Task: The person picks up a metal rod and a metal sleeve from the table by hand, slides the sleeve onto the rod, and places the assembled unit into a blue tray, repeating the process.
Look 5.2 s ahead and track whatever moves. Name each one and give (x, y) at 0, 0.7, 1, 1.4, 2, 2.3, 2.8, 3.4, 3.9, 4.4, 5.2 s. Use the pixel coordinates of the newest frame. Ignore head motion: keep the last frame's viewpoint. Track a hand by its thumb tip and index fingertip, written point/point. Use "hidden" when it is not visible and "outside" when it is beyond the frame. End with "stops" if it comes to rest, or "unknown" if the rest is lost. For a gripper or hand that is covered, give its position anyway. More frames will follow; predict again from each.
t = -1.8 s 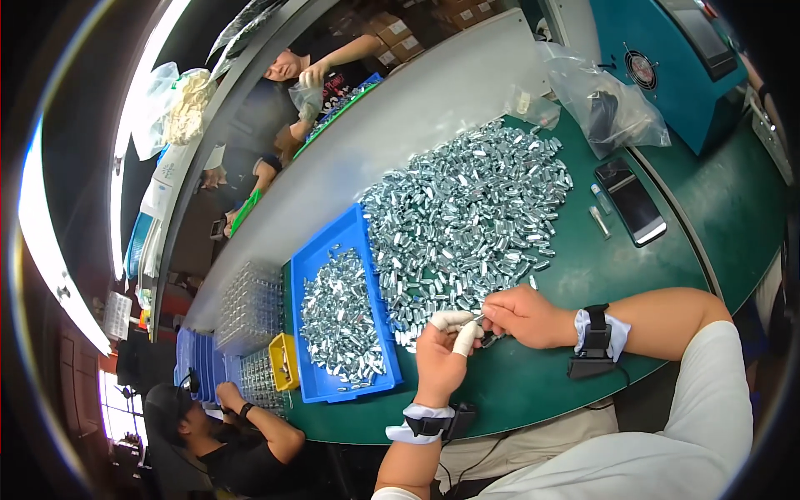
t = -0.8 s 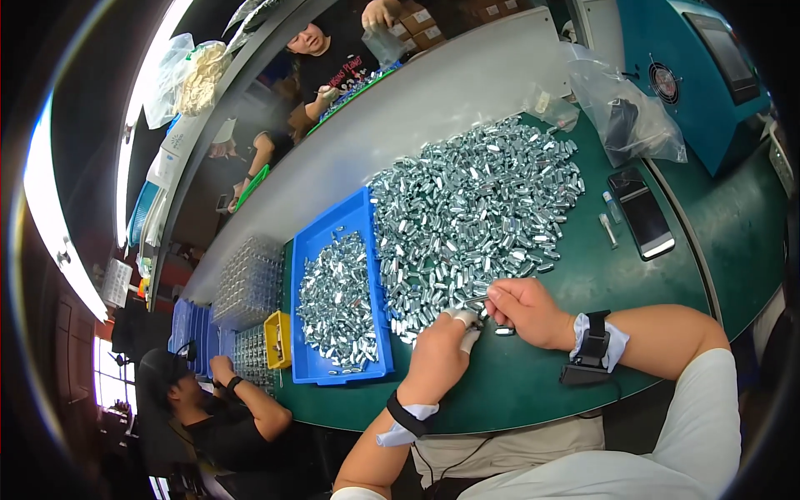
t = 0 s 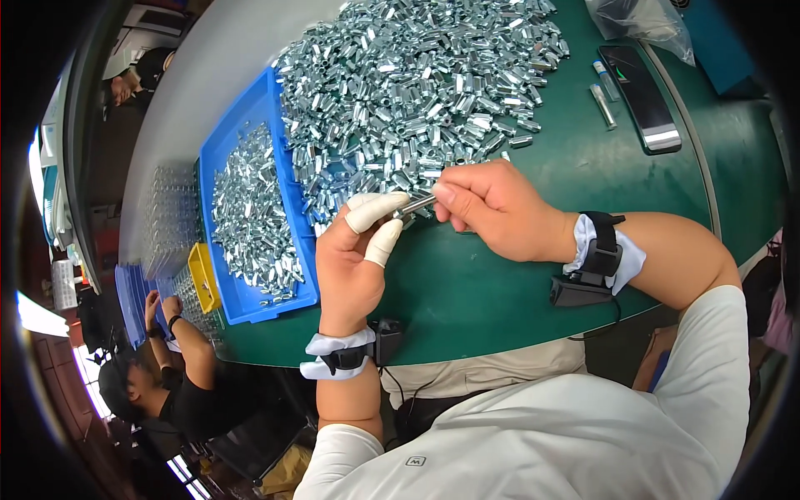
thin steel rod: (420, 204) (429, 215) (427, 209) (417, 203) (421, 203) (414, 203) (423, 210) (431, 215) (428, 199) (430, 216) (428, 187)
silver hexagonal sleeve: (399, 214) (421, 219) (420, 214) (247, 233) hidden hidden hidden hidden hidden hidden hidden
silver hexagonal sleeve: hidden hidden hidden hidden hidden hidden (402, 220) (421, 219) (419, 204) (413, 224) hidden
left hand: (400, 224)/(403, 196) (408, 224)/(410, 206) (408, 221)/(413, 203) (255, 238)/(259, 224) (360, 280)/(355, 267) (356, 267)/(350, 256) (399, 225)/(404, 206) (413, 223)/(421, 208) (411, 217)/(410, 196) (413, 233)/(407, 211) (425, 231)/(423, 216)
right hand: (440, 188)/(449, 219) (436, 209)/(442, 221) (437, 205)/(449, 218) (435, 193)/(451, 215) (435, 194)/(446, 217) (433, 195)/(448, 217) (440, 197)/(448, 217) (438, 203)/(445, 217) (433, 188)/(447, 218) (438, 204)/(450, 228) (449, 176)/(452, 208)

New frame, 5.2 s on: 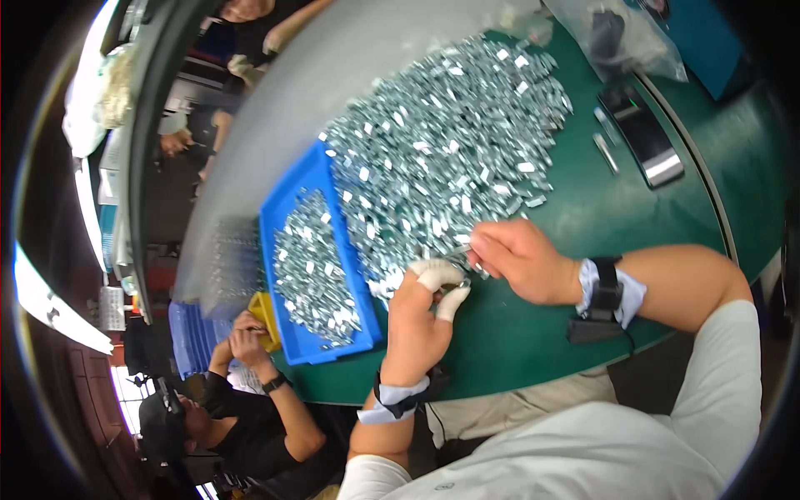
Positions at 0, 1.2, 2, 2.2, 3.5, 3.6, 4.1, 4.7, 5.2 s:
thin steel rod: (460, 250) (458, 270) (453, 277) (452, 277) (453, 278) (454, 279) (455, 278) (458, 284) (453, 275)
silver hexagonal sleeve: (464, 284) (441, 281) (354, 294) hidden hidden hidden hidden hidden hidden
silver hexagonal sleeve: hidden hidden hidden hidden (440, 288) (441, 288) (443, 286) (452, 288) (409, 288)
left hand: (461, 286)/(459, 274) (443, 286)/(439, 270) (359, 300)/(347, 287) (350, 311)/(338, 300) (440, 293)/(433, 283) (442, 293)/(435, 282) (443, 292)/(436, 279) (454, 294)/(444, 278) (406, 294)/(405, 282)
right hand: (476, 240)/(481, 265) (471, 261)/(480, 274) (469, 265)/(481, 277) (468, 266)/(481, 280) (466, 270)/(479, 277) (467, 270)/(479, 277) (472, 268)/(478, 278) (468, 277)/(476, 283) (470, 268)/(478, 279)

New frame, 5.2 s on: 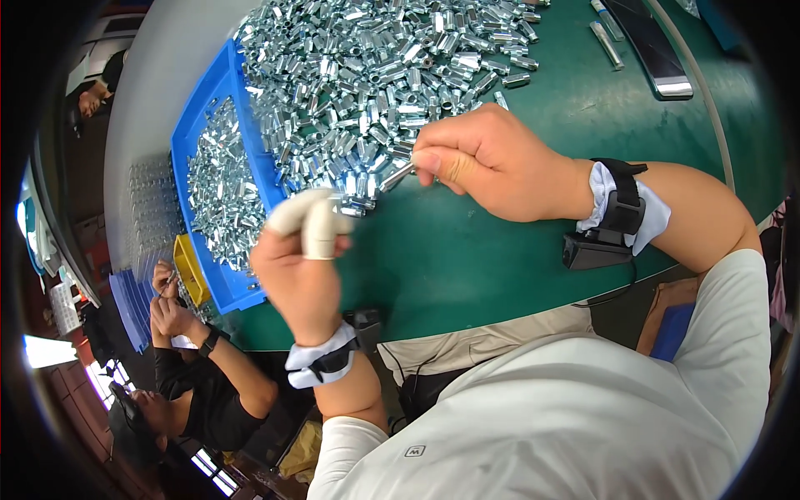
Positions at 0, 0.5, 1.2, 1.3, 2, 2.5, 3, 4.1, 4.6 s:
silver hexagonal sleeve: hidden (344, 218) (374, 189) (379, 193) (396, 194) hidden hidden hidden hidden
silver hexagonal sleeve: hidden hidden hidden hidden hidden hidden (331, 209) (375, 179) (393, 179)
left hand: (333, 210)/(331, 193) (347, 225)/(340, 206) (371, 195)/(363, 182) (374, 199)/(367, 186) (385, 199)/(386, 180) (263, 247)/(251, 235) (338, 217)/(334, 199) (369, 189)/(358, 171) (383, 194)/(369, 174)

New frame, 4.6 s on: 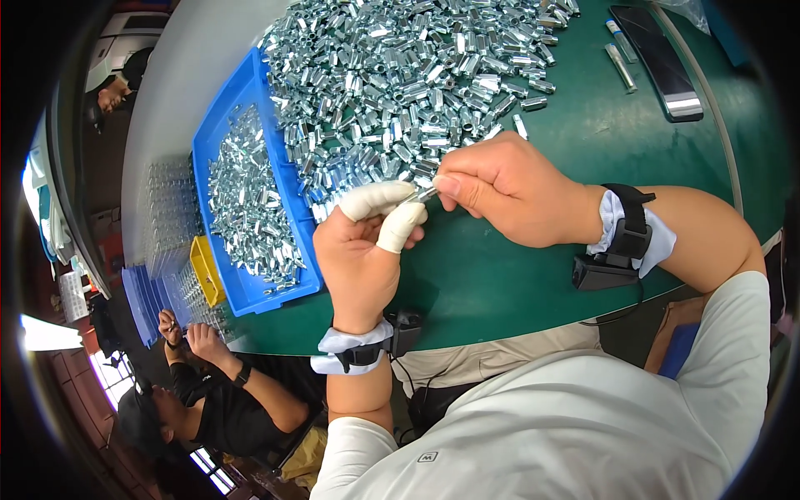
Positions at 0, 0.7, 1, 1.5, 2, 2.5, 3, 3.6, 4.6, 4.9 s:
silver hexagonal sleeve: hidden (380, 221) (394, 199) (403, 209) (426, 211) hidden hidden hidden hidden hidden
silver hexagonal sleeve: hidden hidden hidden hidden hidden hidden (374, 189) (397, 196) (415, 200) hidden
left hand: (407, 212)/(394, 192) (379, 224)/(375, 205) (397, 207)/(386, 193) (406, 214)/(396, 200) (413, 214)/(409, 197) (265, 235)/(251, 226) (387, 201)/(383, 183) (400, 200)/(393, 181) (404, 219)/(399, 197) (297, 235)/(277, 218)
right hand: (444, 182)/(461, 204) (444, 178)/(461, 203) (445, 173)/(461, 198) (445, 180)/(465, 204) (443, 188)/(462, 209) (443, 171)/(460, 200) (444, 164)/(460, 195) (443, 169)/(459, 195) (449, 187)/(454, 205) (448, 171)/(452, 194)

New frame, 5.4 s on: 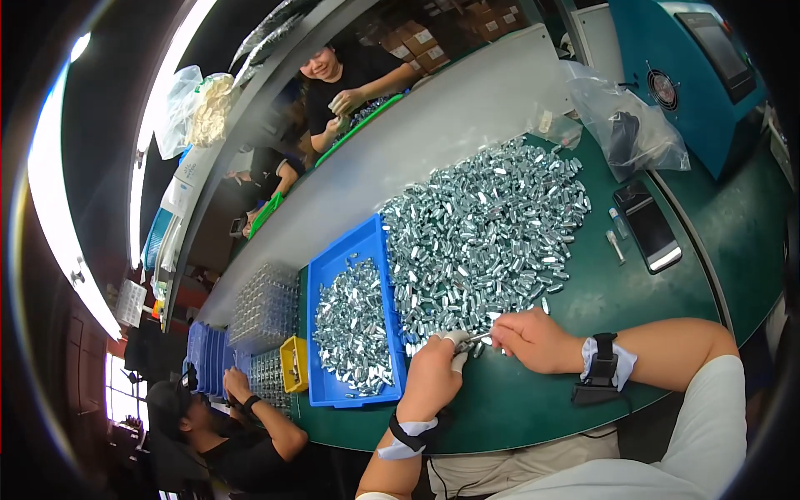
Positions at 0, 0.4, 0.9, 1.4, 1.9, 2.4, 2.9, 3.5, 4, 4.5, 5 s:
silver hexagonal sleeve: hidden (442, 329) (469, 346) (463, 337) (482, 349) (470, 341) (475, 328) (471, 343) hidden hidden hidden
left hand: (463, 356)/(463, 335) (447, 338)/(445, 321) (466, 353)/(474, 339) (463, 342)/(464, 329) (480, 354)/(483, 343) (474, 344)/(479, 331) (477, 335)/(475, 321) (470, 346)/(466, 334) (455, 353)/(448, 334) (454, 333)/(450, 316) (452, 336)/(444, 319)
right hand: (496, 333)/(502, 348) (491, 319)/(496, 337) (495, 335)/(502, 347) (488, 326)/(495, 342) (493, 342)/(502, 351) (493, 330)/(501, 349) (492, 318)/(506, 342) (490, 328)/(505, 349) (492, 317)/(500, 341) stops

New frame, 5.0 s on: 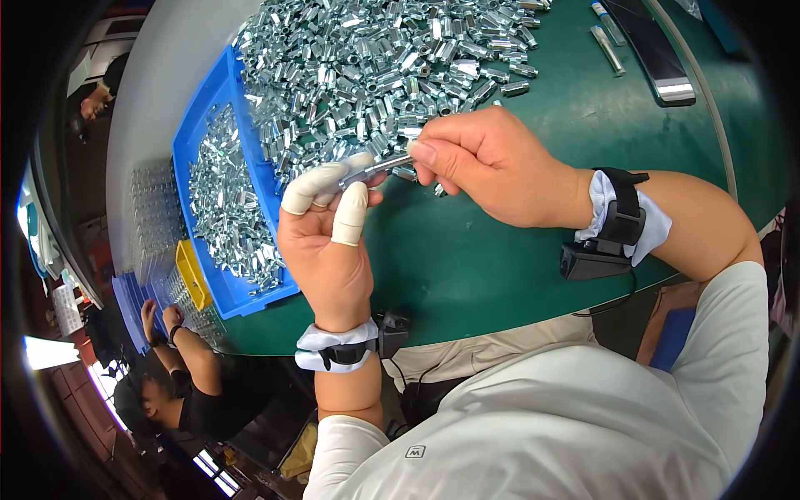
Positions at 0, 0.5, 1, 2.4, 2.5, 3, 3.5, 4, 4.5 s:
thin steel rod: (394, 161) (404, 179) (395, 181) (392, 181) (391, 183) (408, 192) (393, 190) (390, 186) (391, 181)
silver hexagonal sleeve: (356, 176) (383, 186) (343, 202) hidden hidden hidden hidden hidden hidden
silver hexagonal sleeve: hidden hidden hidden (365, 194) (364, 197) (400, 198) hidden hidden hidden
left hand: (352, 188)/(333, 163) (382, 194)/(374, 177) (322, 208)/(316, 195) (374, 204)/(364, 181) (372, 204)/(361, 182) (388, 202)/(394, 186) (237, 232)/(224, 216) (353, 208)/(340, 184) (371, 206)/(363, 181)
right hand: (419, 152)/(438, 183) (422, 167)/(442, 190) (420, 168)/(440, 191) (417, 172)/(436, 191) (416, 172)/(437, 189) (421, 190)/(436, 195) (420, 176)/(439, 196) stops

